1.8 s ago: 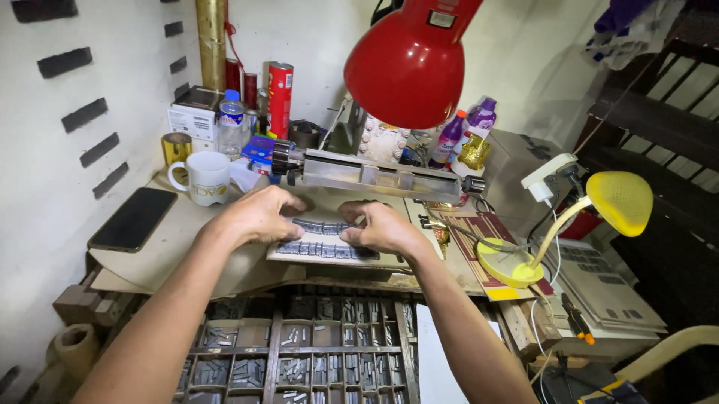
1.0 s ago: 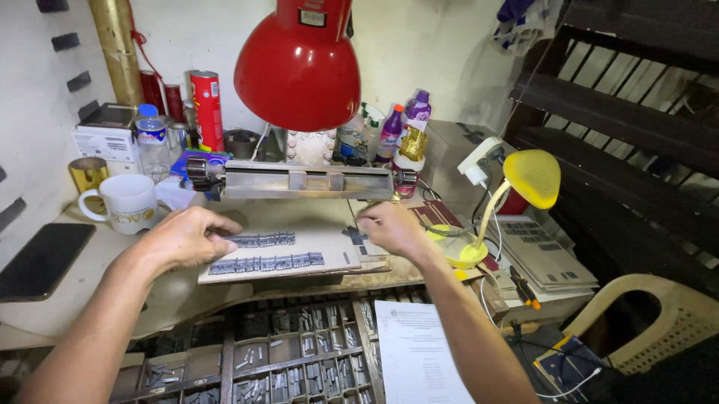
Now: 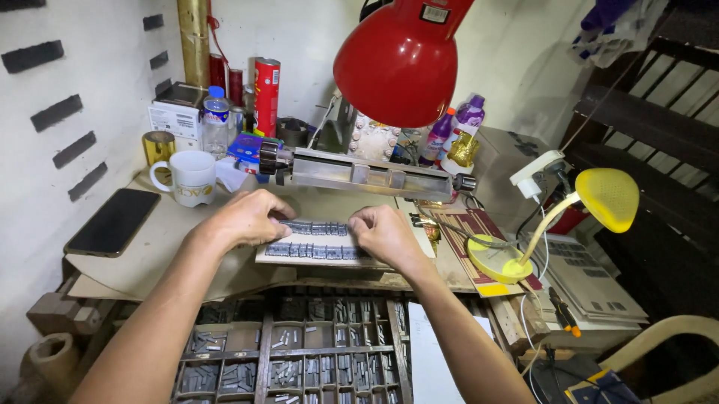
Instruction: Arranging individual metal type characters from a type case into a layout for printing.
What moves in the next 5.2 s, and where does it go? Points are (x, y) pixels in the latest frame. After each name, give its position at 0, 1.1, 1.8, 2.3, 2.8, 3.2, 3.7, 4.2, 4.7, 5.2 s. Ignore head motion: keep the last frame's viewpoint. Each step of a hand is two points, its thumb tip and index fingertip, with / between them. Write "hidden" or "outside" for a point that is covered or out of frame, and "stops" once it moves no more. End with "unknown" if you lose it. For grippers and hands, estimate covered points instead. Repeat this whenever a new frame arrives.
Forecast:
shorter row of metal type: (317, 228) (301, 228) (295, 231) (323, 236) stops
left hand: (287, 232)/(294, 221) (276, 233)/(288, 210) (268, 225)/(280, 207) (243, 364)/(244, 371) outside outside outside outside outside outside
right hand: (348, 229)/(342, 230) (348, 236)/(331, 204) (340, 229)/(330, 202) (466, 385)/(459, 393) outside outside outside outside outside outside

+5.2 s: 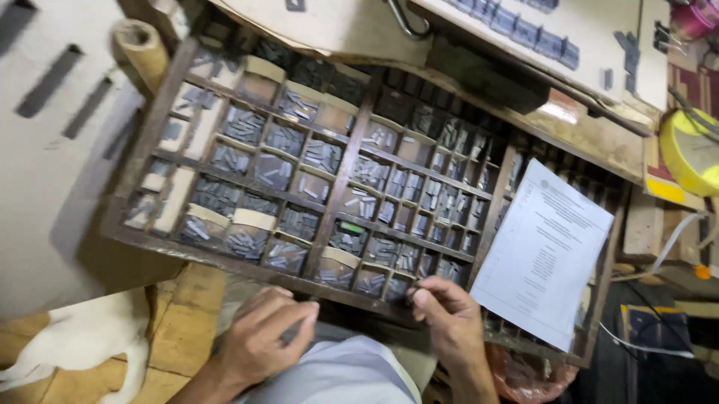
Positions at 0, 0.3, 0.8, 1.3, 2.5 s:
small metal type piece: (411, 292) (399, 297) (354, 323) hidden hidden
left hand: (310, 310)/(315, 307) (368, 314)/(368, 307) (349, 360)/(353, 339) (312, 323)/(320, 303) (314, 287)/(324, 266)
right hand: (418, 295)/(415, 290) (411, 300)/(403, 292) (360, 327)/(347, 326) (343, 278)/(346, 283) (402, 223)/(395, 229)

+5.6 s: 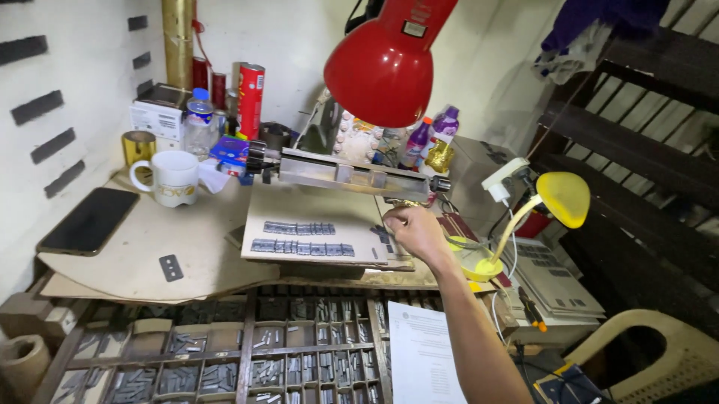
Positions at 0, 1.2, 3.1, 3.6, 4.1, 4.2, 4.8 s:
right hand: (386, 224)/(378, 220) (355, 214)/(350, 225) outside outside outside outside outside

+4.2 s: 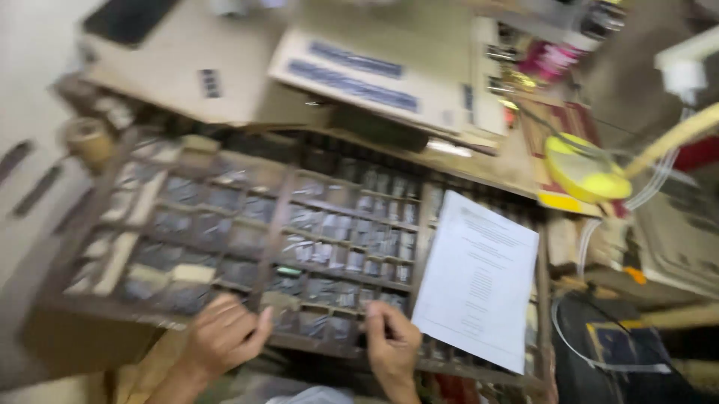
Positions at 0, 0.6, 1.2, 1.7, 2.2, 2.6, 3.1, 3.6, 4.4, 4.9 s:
small bunch of metal type pieces: hidden hidden hidden (338, 268) (333, 301) (321, 316) (312, 309) (309, 307) (320, 319) (297, 308)
left hand: (269, 309)/(254, 332) (273, 319)/(250, 346) (278, 317)/(252, 343) (275, 313)/(254, 340) (301, 320)/(296, 314) (299, 341)/(314, 320) (301, 333)/(308, 306) (299, 328)/(308, 303) (304, 334)/(312, 316) (299, 320)/(295, 296)
right hand: (374, 310)/(367, 308) (361, 284)/(357, 270) (344, 273)/(343, 264) (338, 279)/(343, 272) (339, 304)/(332, 304) (354, 306)/(348, 294) (386, 276)/(380, 265) (375, 269)/(371, 275) (330, 323)/(316, 323) (357, 281)/(359, 272)

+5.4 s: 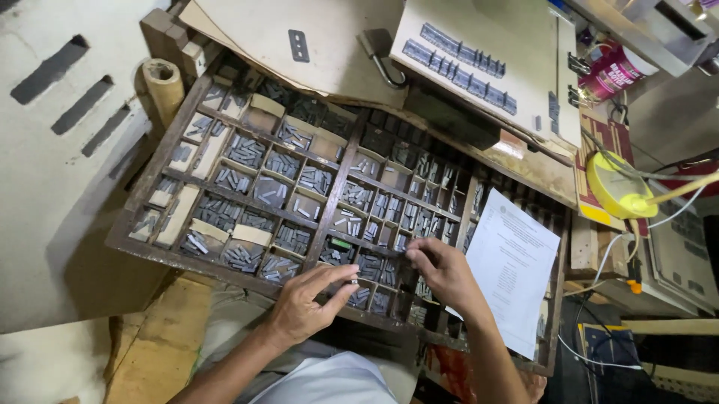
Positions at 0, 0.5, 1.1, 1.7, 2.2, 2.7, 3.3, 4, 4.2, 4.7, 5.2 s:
small bunch of metal type pieces: (354, 279) (358, 285) (377, 299) (297, 240) (278, 232) (283, 237) (344, 264) (294, 239) (292, 238) (307, 256) (368, 298)
left hand: (354, 292)/(356, 270) (355, 295)/(359, 280) (373, 308)/(376, 286) (295, 253)/(295, 232) (271, 240)/(275, 225) (283, 249)/(281, 231) (343, 267)/(351, 251) (291, 243)/(298, 241) (288, 240)/(297, 238) (305, 261)/(308, 252) (363, 304)/(368, 284)
right hand: (410, 253)/(404, 252) (420, 296)/(419, 274) (383, 303)/(378, 302) (319, 190)/(319, 205) (295, 130)/(299, 135) (335, 211)/(330, 204) (349, 250)/(341, 247) (333, 297)/(332, 293) (318, 289)/(319, 291) (361, 284)/(358, 271) (393, 293)/(390, 286)

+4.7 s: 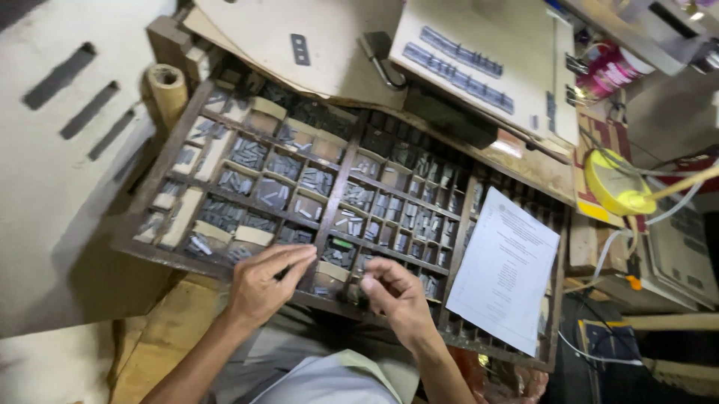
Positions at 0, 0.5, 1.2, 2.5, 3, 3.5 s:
small bunch of metal type pieces: (313, 254) (374, 294) (377, 298) (527, 65) (513, 66) hidden
left hand: (311, 259)/(315, 250) (369, 301)/(374, 280) (368, 303)/(378, 283) unknown
right hand: (367, 282)/(363, 269) (398, 290)/(395, 283) (386, 296)/(375, 294) (527, 68)/(533, 74) (522, 78)/(512, 85) (496, 79)/(491, 63)

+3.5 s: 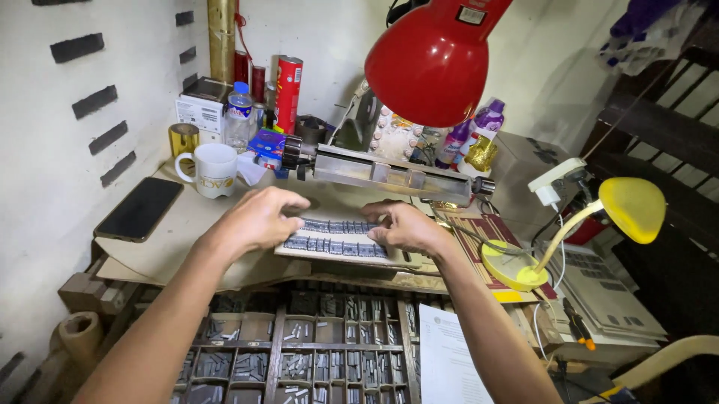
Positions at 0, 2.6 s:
shorter row of metal type: (335, 227) (297, 219)
right hand: (365, 235)/(359, 223) outside

